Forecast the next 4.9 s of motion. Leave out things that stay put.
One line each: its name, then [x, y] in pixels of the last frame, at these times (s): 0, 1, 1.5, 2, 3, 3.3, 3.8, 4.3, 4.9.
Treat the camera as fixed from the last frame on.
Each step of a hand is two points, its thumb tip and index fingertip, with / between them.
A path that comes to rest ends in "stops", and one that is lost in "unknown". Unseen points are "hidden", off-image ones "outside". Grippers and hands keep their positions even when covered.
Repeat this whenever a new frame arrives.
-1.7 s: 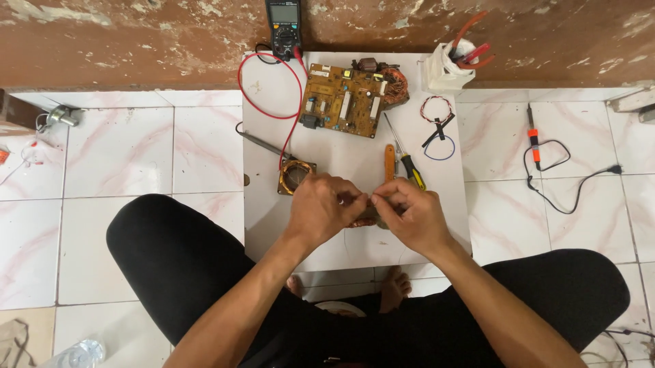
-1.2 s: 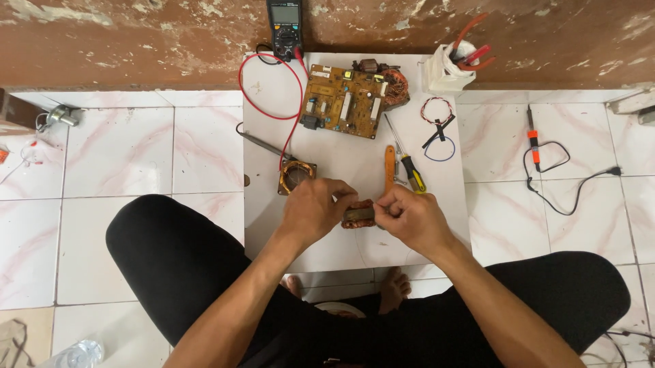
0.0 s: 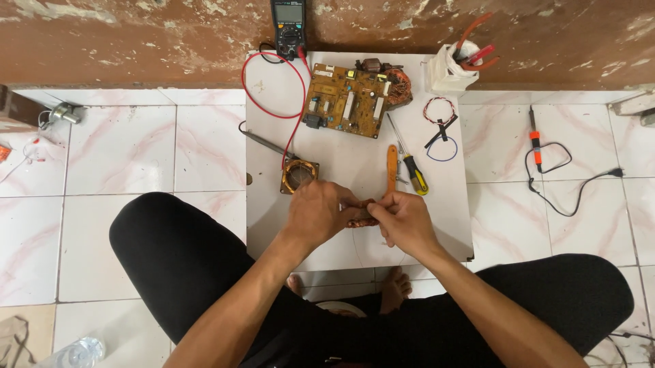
square motor stator with reddish copper windings: [360, 215] [362, 215] [362, 215] [366, 219] [363, 222] [365, 222] [374, 217] stops
thin copper wire strand: [366, 206] [347, 179] hidden hidden hidden hidden hidden hidden hidden
left hand: [352, 214]/[354, 206] [311, 130]/[317, 129] [344, 200]/[341, 151] [371, 238]/[372, 207] [367, 242]/[368, 211] [369, 216]/[368, 208] [375, 207]/[373, 199] [376, 223]/[366, 193] [382, 225]/[368, 203]
right hand: [371, 209]/[373, 215] [402, 148]/[390, 139] [393, 113]/[381, 129] [466, 85]/[448, 97] [487, 77]/[468, 93] [517, 81]/[493, 106] [558, 81]/[516, 101] [506, 105]/[485, 120] [427, 176]/[429, 176]

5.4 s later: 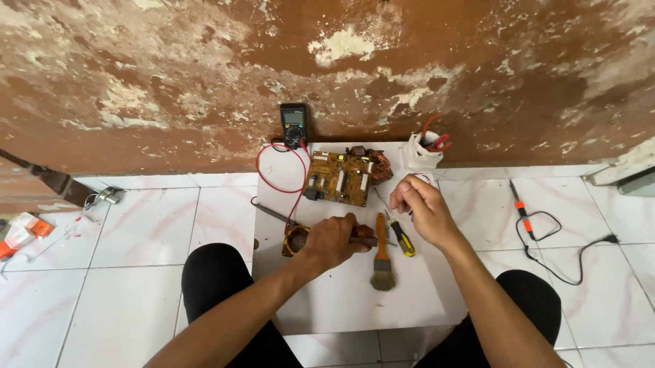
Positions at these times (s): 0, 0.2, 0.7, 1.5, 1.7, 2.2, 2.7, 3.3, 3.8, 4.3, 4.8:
square motor stator with reddish copper windings: [359, 238] [355, 217] [349, 220] [347, 232] [345, 231] stops
thin copper wire strand: hidden hidden hidden hidden hidden [392, 243] [377, 256] [362, 255] [362, 248] [359, 248] [355, 256]
left hand: [363, 251]/[352, 231] [355, 232]/[345, 213] [352, 235]/[342, 214] [345, 251]/[345, 234] [345, 250]/[345, 234] [348, 263]/[353, 256] [354, 270]/[356, 259] [346, 241]/[341, 234] [345, 236]/[348, 233] [352, 247]/[354, 249] [345, 253]/[345, 255]
right hand: [402, 183]/[397, 203] [385, 177]/[379, 193] [376, 192]/[367, 193] [386, 253]/[379, 251] [376, 281]/[374, 287] [400, 238]/[396, 240] [387, 254]/[383, 262] [385, 253]/[382, 260] [387, 248]/[384, 256] [366, 249]/[361, 245] [358, 260]/[359, 260]

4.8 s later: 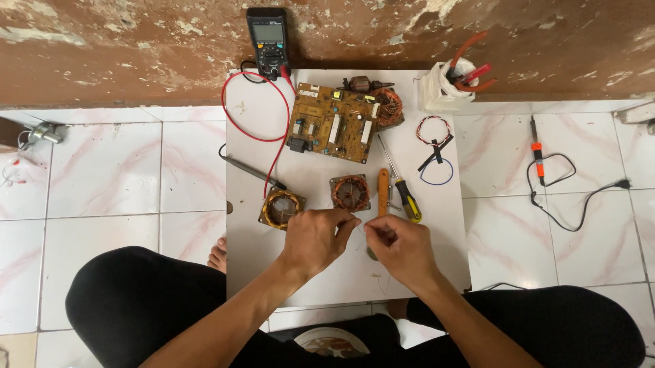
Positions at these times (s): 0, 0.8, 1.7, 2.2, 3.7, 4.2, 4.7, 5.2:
thin copper wire strand: [362, 226] [361, 245] [361, 249] [361, 248] [357, 212] [359, 215] [365, 206] hidden
left hand: [351, 222]/[350, 224] [344, 221]/[345, 216] [346, 219]/[343, 219] [341, 220]/[340, 219] [342, 210]/[334, 223] [340, 213]/[336, 222] [330, 202]/[330, 204] [327, 198]/[333, 207]
right hand: [366, 231]/[368, 232] [364, 226]/[361, 229] [370, 226]/[368, 229] [370, 221]/[368, 228] [372, 217]/[364, 210] [370, 216]/[363, 212] [390, 202]/[385, 191] [370, 199]/[354, 195]

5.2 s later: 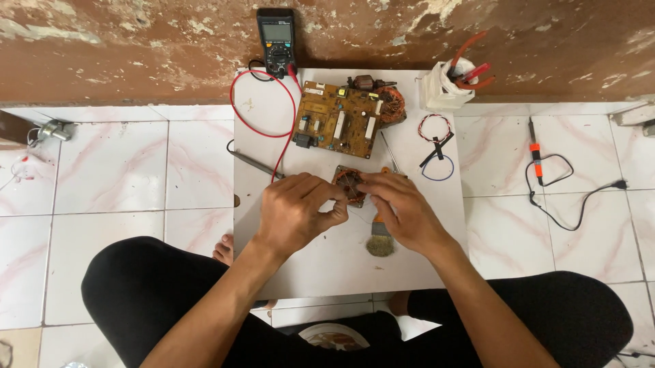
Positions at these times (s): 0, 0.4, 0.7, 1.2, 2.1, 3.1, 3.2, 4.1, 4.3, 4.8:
left hand: [332, 190]/[338, 199] [329, 184]/[339, 192] [328, 182]/[334, 198] [338, 221]/[348, 175] [343, 209]/[348, 173] stops
right hand: [372, 193]/[357, 189] [359, 193]/[349, 181] [343, 201]/[335, 197] [365, 171]/[360, 194] [380, 199]/[393, 195] [375, 194]/[388, 214] [376, 195]/[388, 212] [376, 193]/[384, 212] [378, 192]/[386, 209] [377, 196]/[391, 206]

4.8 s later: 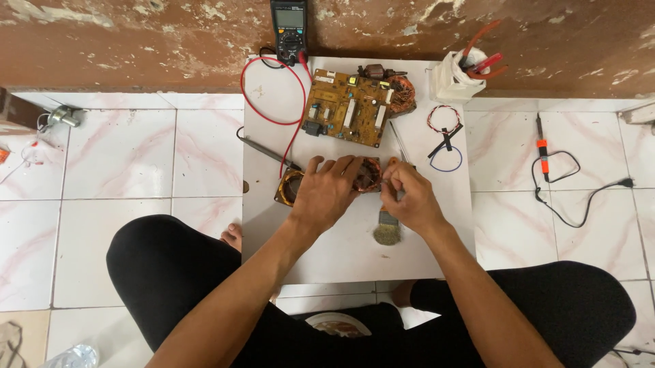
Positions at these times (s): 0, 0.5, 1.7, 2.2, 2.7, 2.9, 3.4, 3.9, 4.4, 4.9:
right hand: [386, 183]/[399, 194] [386, 188]/[396, 189] [383, 196]/[410, 194] [428, 136]/[442, 147] [424, 92]/[446, 106] [444, 80]/[463, 95] [499, 104]/[517, 111] [519, 88]/[522, 92] [614, 62]/[597, 65] outside/[647, 63]

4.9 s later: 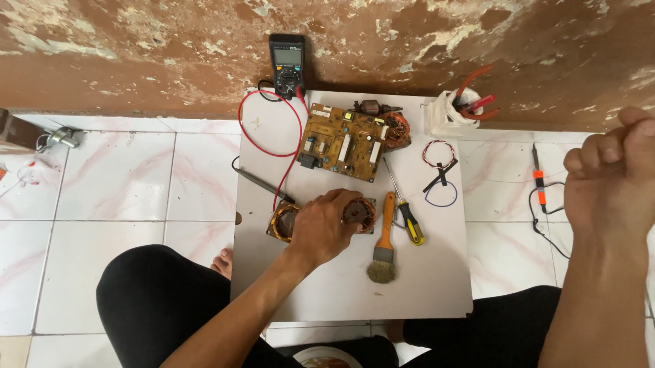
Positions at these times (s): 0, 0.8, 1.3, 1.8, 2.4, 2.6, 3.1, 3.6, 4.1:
thin copper wire strand: hidden hidden hidden hidden hidden hidden [405, 191] [368, 213] [368, 197]
left hand: [352, 227]/[357, 198] [356, 221]/[357, 196] [357, 221]/[356, 200] [357, 222]/[357, 206] [358, 221]/[359, 202] [358, 222]/[359, 206] [361, 222]/[359, 207] [360, 215]/[361, 209] [351, 215]/[354, 205]
right hand: [654, 126]/[632, 120] [426, 182]/[417, 184] [391, 222]/[392, 217] [386, 216]/[388, 214] [377, 212]/[379, 209] [378, 216]/[378, 215] [382, 216]/[379, 217] [370, 215]/[371, 215] [371, 207]/[369, 210]

